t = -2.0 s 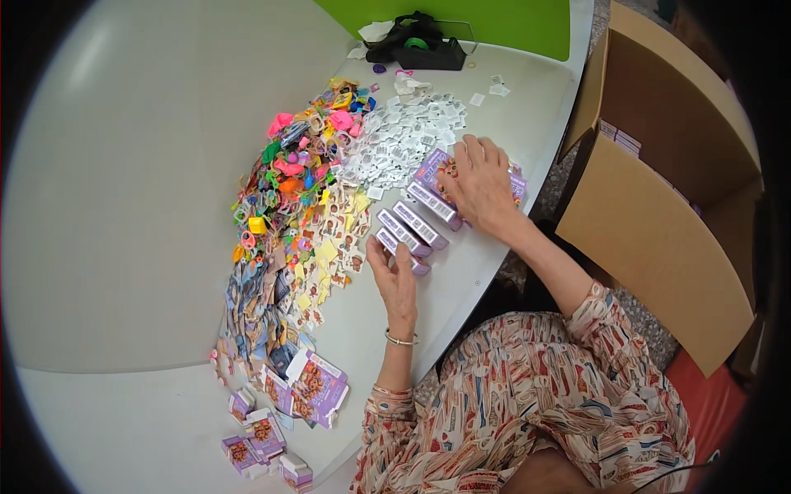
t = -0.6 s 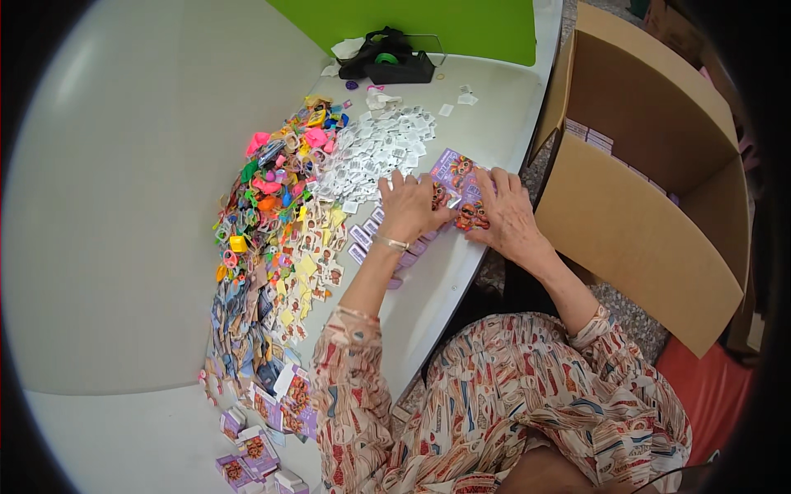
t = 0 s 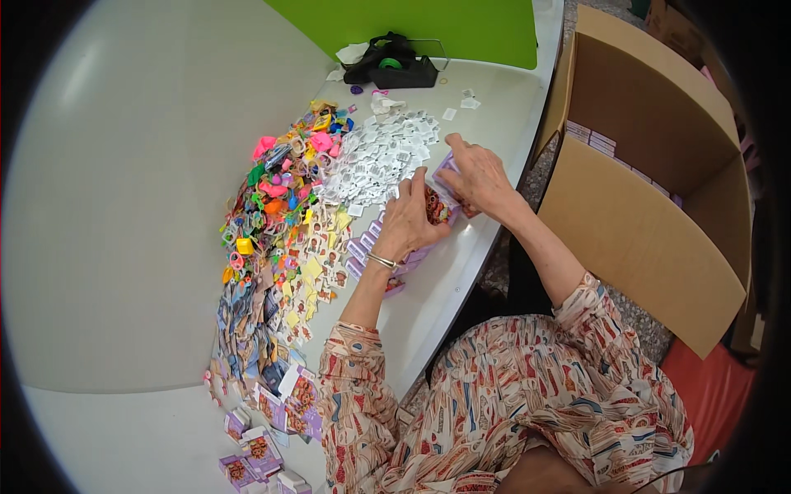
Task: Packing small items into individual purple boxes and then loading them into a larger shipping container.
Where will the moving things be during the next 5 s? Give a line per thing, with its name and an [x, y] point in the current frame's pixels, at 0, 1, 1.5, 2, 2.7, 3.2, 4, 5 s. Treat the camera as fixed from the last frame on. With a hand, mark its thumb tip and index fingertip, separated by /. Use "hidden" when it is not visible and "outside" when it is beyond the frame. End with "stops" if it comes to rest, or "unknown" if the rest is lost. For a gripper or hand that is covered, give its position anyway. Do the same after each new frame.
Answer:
row of purple boxes: [430, 212] [427, 215] [419, 225] [388, 246] [402, 234] [400, 236] [399, 241] [398, 224]
left hand: [446, 228]/[420, 171] [441, 231]/[421, 202] [404, 253]/[385, 232] [367, 293]/[353, 280] [450, 239]/[420, 200] [448, 237]/[406, 186] [350, 286]/[347, 280] [335, 237]/[345, 224]
right hand: [441, 174]/[449, 146] [450, 180]/[471, 159] [446, 191]/[459, 150] [420, 243]/[419, 197] [438, 188]/[461, 171] [424, 191]/[450, 178] [407, 223]/[437, 176] [415, 236]/[434, 172]

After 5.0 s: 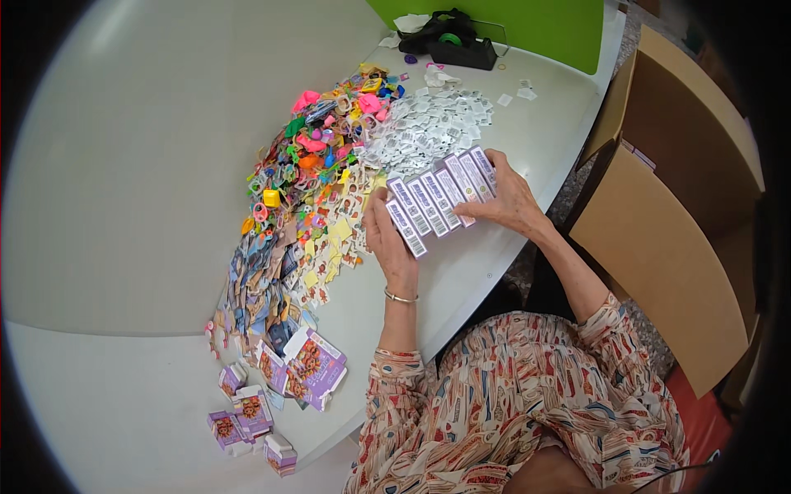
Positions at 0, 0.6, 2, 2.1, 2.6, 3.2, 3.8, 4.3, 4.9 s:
row of purple boxes: [441, 198] [443, 211] [425, 222] [425, 223] [424, 221] [431, 194] [635, 169] [621, 213] [589, 269]
left hand: [375, 200]/[386, 189] [428, 251]/[402, 228] [396, 249]/[380, 236] [397, 250]/[380, 236] [448, 280]/[388, 250] [438, 259]/[375, 219] [617, 174]/[632, 141] [611, 220]/[627, 195] [572, 286]/[594, 257]
right hand: [458, 213]/[484, 154] [465, 246]/[479, 162] [416, 200]/[429, 161] [416, 200]/[429, 161] [415, 203]/[428, 163] [437, 175]/[455, 148] [655, 163]/[650, 159] [632, 196]/[627, 201] [594, 251]/[594, 252]

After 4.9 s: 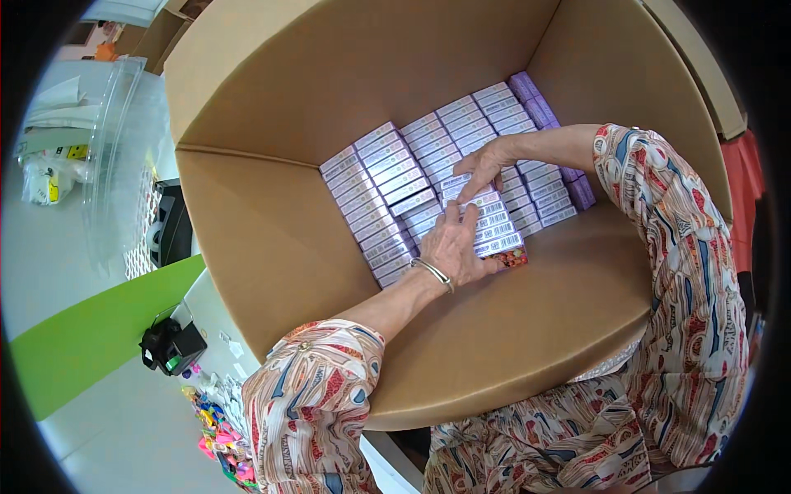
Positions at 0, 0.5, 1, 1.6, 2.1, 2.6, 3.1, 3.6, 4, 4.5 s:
row of purple boxes: [482, 220] [491, 221] [493, 222] [482, 228] [471, 230] [470, 232] [470, 230] [454, 237] [446, 240] [447, 242]
left hand: [496, 269]/[469, 212] [502, 267]/[475, 218] [509, 266]/[477, 214] [501, 271]/[475, 227] [491, 275]/[480, 218] [507, 269]/[483, 218] [501, 265]/[485, 222] [472, 265]/[463, 235] [443, 259]/[438, 230] [457, 256]/[446, 240]
right hand: [460, 207]/[462, 186] [463, 213]/[462, 199] [468, 216]/[462, 205] [462, 223]/[446, 192] [444, 196]/[456, 182] [438, 193]/[458, 178] [453, 180]/[475, 182] [439, 205]/[455, 216] [438, 188]/[462, 201] [424, 176]/[436, 188]

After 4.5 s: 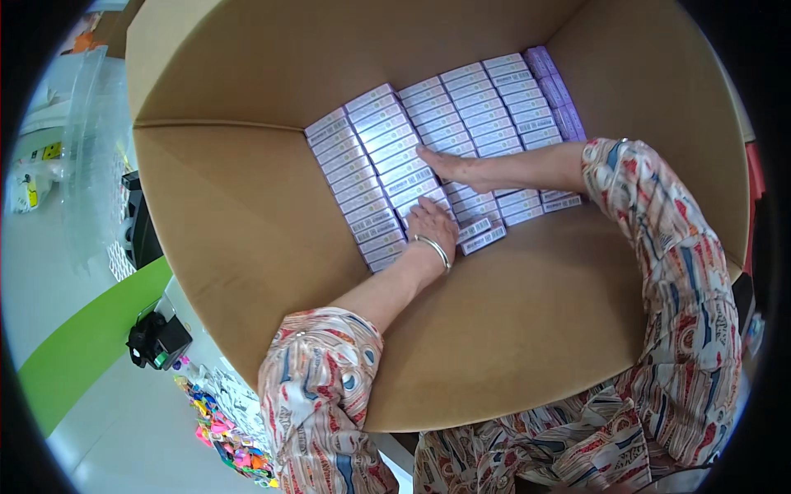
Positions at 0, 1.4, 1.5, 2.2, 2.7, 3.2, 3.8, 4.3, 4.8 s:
row of purple boxes: [433, 217] [425, 218] [423, 215] [421, 211] [428, 184] hidden hidden hidden hidden
right hand: [411, 149]/[423, 159] [413, 204]/[441, 207] [415, 206]/[430, 207] [381, 120]/[420, 121] [368, 107]/[403, 79] [329, 29]/[348, 44] [314, 426]/[276, 408] [431, 465]/[401, 449] [419, 445]/[358, 444]

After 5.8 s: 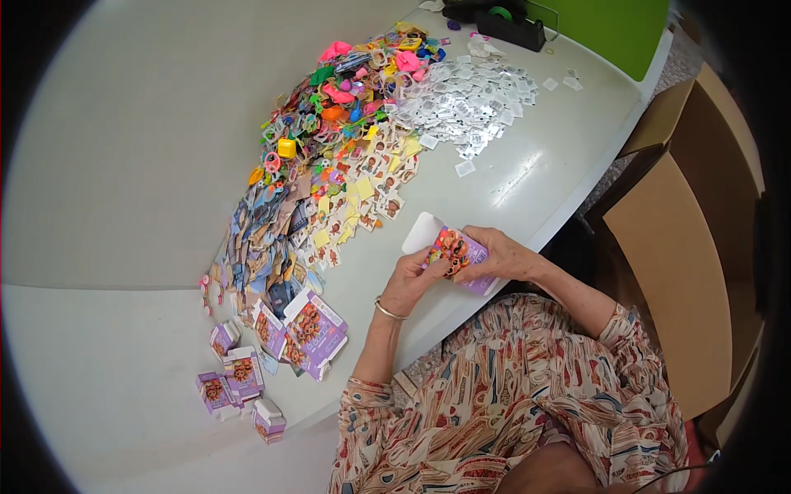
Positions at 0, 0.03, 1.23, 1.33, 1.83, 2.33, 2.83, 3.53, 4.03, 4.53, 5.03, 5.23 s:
purple printed carton: [457, 256] [458, 256] [478, 250] [477, 252] [478, 255] [482, 257] [456, 229] [482, 219] [477, 222] [529, 194] [527, 195] [523, 194]
small cartoon sticker: hidden hidden hidden hidden hidden hidden hidden [380, 219] [449, 225] hidden hidden hidden
left hand: [448, 270]/[449, 241] [449, 269]/[447, 236] [438, 237]/[440, 224] [439, 240]/[439, 227] [444, 244]/[444, 232] [446, 258]/[451, 237] [434, 236]/[439, 223] [386, 211]/[378, 211] [436, 213]/[436, 209] [462, 166]/[453, 164] [429, 145]/[420, 146] [422, 143]/[419, 142]
right hand: [460, 279]/[450, 252] [460, 279]/[449, 253] [470, 273]/[466, 254] [470, 275]/[467, 255] [471, 278]/[468, 258] [472, 278]/[469, 259] [507, 256]/[486, 191] [478, 252]/[495, 190] [484, 251]/[494, 197] [529, 226]/[551, 185] [525, 226]/[546, 186] [523, 227]/[543, 185]

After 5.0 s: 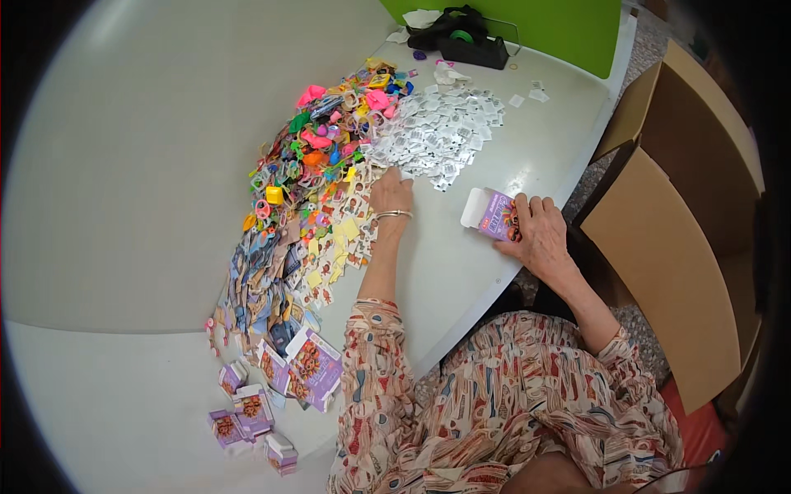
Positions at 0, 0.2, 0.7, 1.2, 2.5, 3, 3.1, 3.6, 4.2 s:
purple printed carton: [498, 216] [495, 215] [452, 238] [432, 235] [430, 234] [435, 235] [431, 239] stops
dark picture card: hidden hidden hidden hidden [314, 232] [391, 232] [390, 238] hidden hidden
left hand: [406, 178]/[398, 179] [399, 177]/[396, 176] [432, 240]/[437, 230] [327, 213]/[322, 210] [294, 236]/[289, 232] [372, 250]/[363, 243] [371, 251]/[363, 245] [403, 247]/[400, 240] [329, 212]/[322, 212]
right hand: [505, 244]/[520, 203] [502, 246]/[516, 203] [459, 266]/[466, 226] [440, 262]/[449, 222] [441, 261]/[451, 226] stops

